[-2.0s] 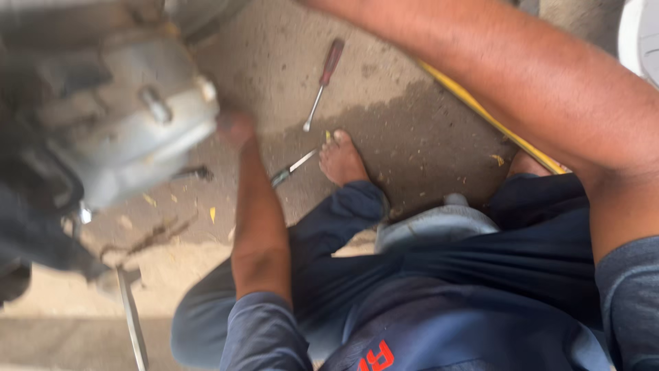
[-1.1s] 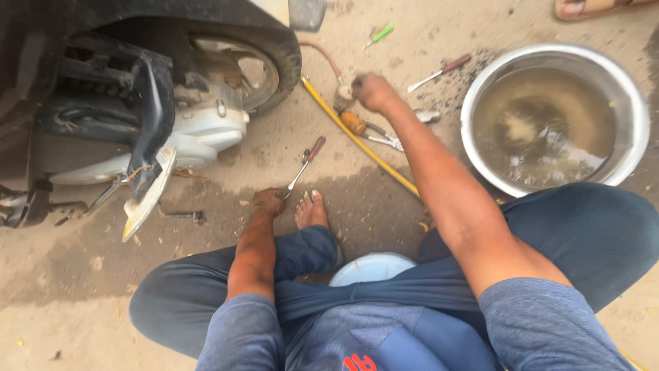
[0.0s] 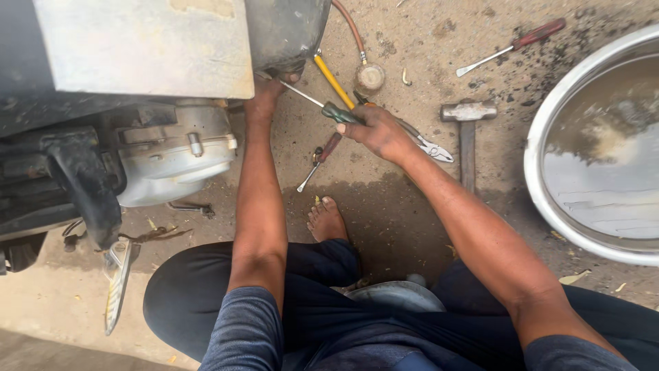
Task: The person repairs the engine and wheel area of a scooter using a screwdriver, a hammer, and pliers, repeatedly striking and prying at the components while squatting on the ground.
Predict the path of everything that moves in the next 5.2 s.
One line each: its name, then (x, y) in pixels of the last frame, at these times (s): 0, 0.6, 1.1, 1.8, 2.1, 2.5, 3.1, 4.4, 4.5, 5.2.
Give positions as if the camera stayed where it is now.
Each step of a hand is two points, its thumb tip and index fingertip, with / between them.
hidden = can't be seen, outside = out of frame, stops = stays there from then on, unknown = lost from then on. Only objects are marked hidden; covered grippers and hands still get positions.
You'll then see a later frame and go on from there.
dark green-handled screwdriver: (323, 106) (311, 98) (312, 87) (295, 100) (289, 95) (297, 115) (292, 108) (305, 115) (310, 110) (309, 103)
left hand: (296, 76)/(268, 56) (276, 78)/(275, 76) (284, 73)/(278, 62) (267, 65)/(259, 53) (274, 67)/(259, 54) (274, 66)/(262, 53) (214, 53)/(218, 35) (246, 62)/(250, 59) (250, 59)/(252, 55) (242, 64)/(243, 52)
right hand: (339, 132)/(350, 131) (327, 136)/(327, 91) (328, 101)/(321, 76) (313, 117)/(308, 82) (305, 99)/(301, 72) (305, 114)/(298, 77) (291, 109)/(291, 79) (299, 105)/(300, 96) (306, 106)/(306, 96) (307, 117)/(310, 88)

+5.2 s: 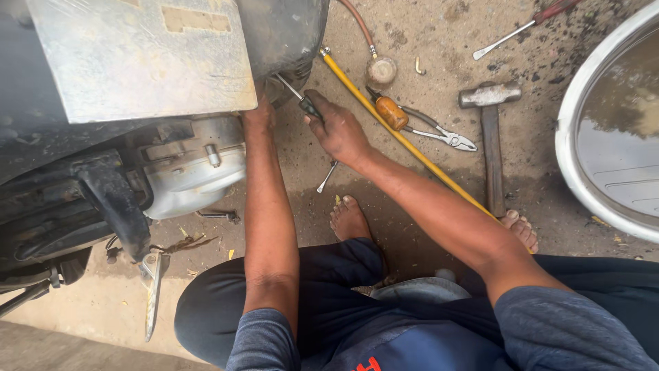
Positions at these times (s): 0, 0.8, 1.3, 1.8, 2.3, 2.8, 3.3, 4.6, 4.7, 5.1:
dark green-handled screwdriver: (304, 101) (318, 81) (311, 82) (298, 103) (302, 81) (297, 91) (292, 101) (308, 92) (306, 104) (302, 103)
left hand: (249, 78)/(250, 68) (239, 74)/(244, 63) (262, 88)/(248, 82) (237, 80)/(236, 70) (244, 72)/(241, 63) (252, 80)/(249, 73) (241, 76)/(239, 66) (247, 84)/(250, 77) stops
right hand: (307, 118)/(308, 91) (332, 104)/(325, 73) (319, 94)/(320, 81) (294, 115)/(296, 88) (302, 93)/(303, 68) (301, 95)/(310, 97) (290, 112)/(294, 81) (318, 106)/(317, 81) (309, 120)/(308, 97) (307, 125)/(309, 99)

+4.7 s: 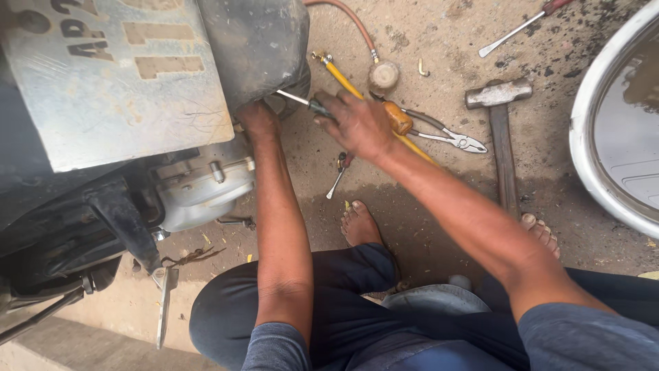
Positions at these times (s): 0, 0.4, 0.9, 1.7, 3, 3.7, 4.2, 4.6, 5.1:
dark green-handled screwdriver: (311, 104) (306, 103) (306, 112) (299, 81) (280, 131) (313, 104) (301, 120) (290, 133) (315, 110)
left hand: (242, 83)/(242, 70) (244, 79)/(248, 70) (244, 79)/(247, 66) (259, 47)/(261, 44) (305, 85)/(273, 86) (296, 96)/(283, 97) (289, 92)/(283, 84) (280, 90)/(278, 81) (286, 93)/(279, 80)
right hand: (314, 121)/(312, 97) (312, 126)/(313, 99) (309, 132)/(309, 99) (295, 87)/(296, 73) (286, 132)/(282, 139) (319, 110)/(319, 92) (310, 99)/(314, 95) (276, 115)/(277, 117) (324, 129)/(309, 96)

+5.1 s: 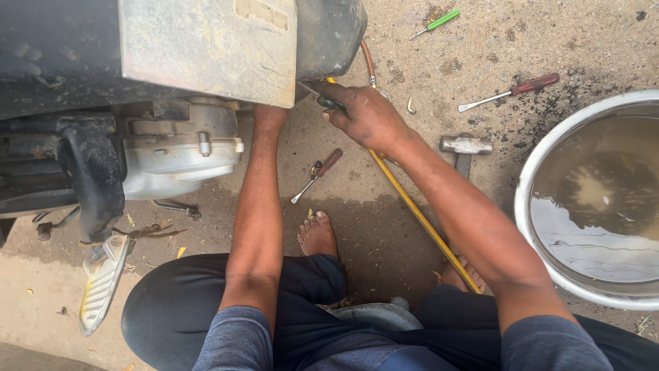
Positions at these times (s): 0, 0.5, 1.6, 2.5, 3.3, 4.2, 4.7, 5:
dark green-handled screwdriver: (321, 99) (306, 113) (302, 107) (322, 75) (308, 110) (333, 119) (329, 93) (329, 93)
left hand: (286, 84)/(282, 70) (291, 91)/(287, 76) (294, 88)/(289, 69) (299, 76)/(265, 54) (271, 76)/(216, 62) (264, 71)/(259, 51) (251, 72)/(256, 55) (250, 65)/(254, 50)
right hand: (327, 118)/(318, 84) (304, 125)/(304, 92) (293, 109)/(294, 93) (326, 101)/(315, 69) (318, 128)/(319, 113) (342, 141)/(341, 115) (328, 120)/(332, 92) (336, 116)/(341, 88)

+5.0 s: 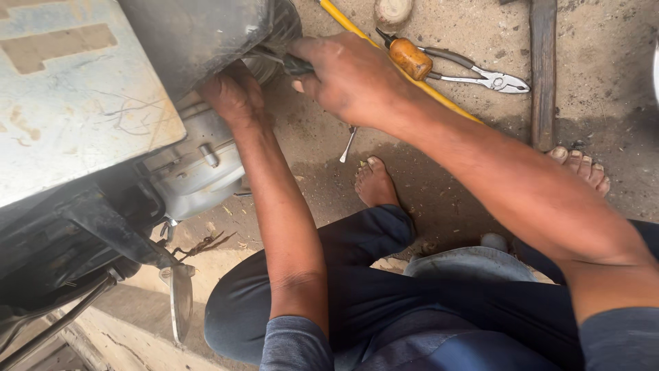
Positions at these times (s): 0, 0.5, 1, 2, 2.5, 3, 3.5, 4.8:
dark green-handled screwdriver: (287, 63) (284, 63) (280, 53) (225, 97) (239, 83) (258, 79) (277, 75) (283, 62)
left hand: (199, 53)/(198, 33) (204, 55)/(202, 34) (204, 40)/(199, 22) (203, 84)/(180, 89) unknown
right hand: (304, 88)/(300, 51) (294, 83)/(284, 47) (279, 70)/(270, 36) (236, 119)/(235, 90) (264, 123)/(247, 109) (238, 133)/(235, 121) (291, 95)/(292, 71) (283, 65)/(292, 54)

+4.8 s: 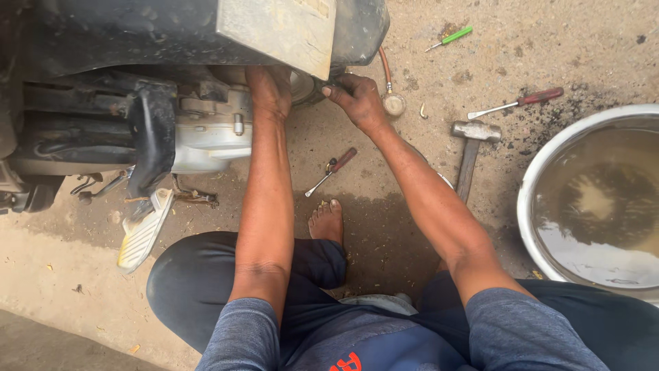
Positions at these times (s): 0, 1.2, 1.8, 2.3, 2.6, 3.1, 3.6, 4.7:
dark green-handled screwdriver: (323, 89) (325, 100) (328, 99) (335, 91) (319, 92) (327, 82) (284, 115) (296, 100)
left hand: (250, 46)/(262, 30) (278, 56)/(287, 50) (286, 64)/(292, 58) (280, 61)/(285, 52) (270, 49)/(281, 39) (262, 40)/(268, 25) (248, 80)/(241, 70) (281, 75)/(269, 57)
right hand: (323, 90)/(331, 88) (327, 92)/(333, 121) (324, 106)/(333, 120) (328, 101)/(346, 94) (315, 91)/(317, 107) (334, 104)/(338, 97) (589, 6)/(588, 1) (516, 154)/(490, 128)

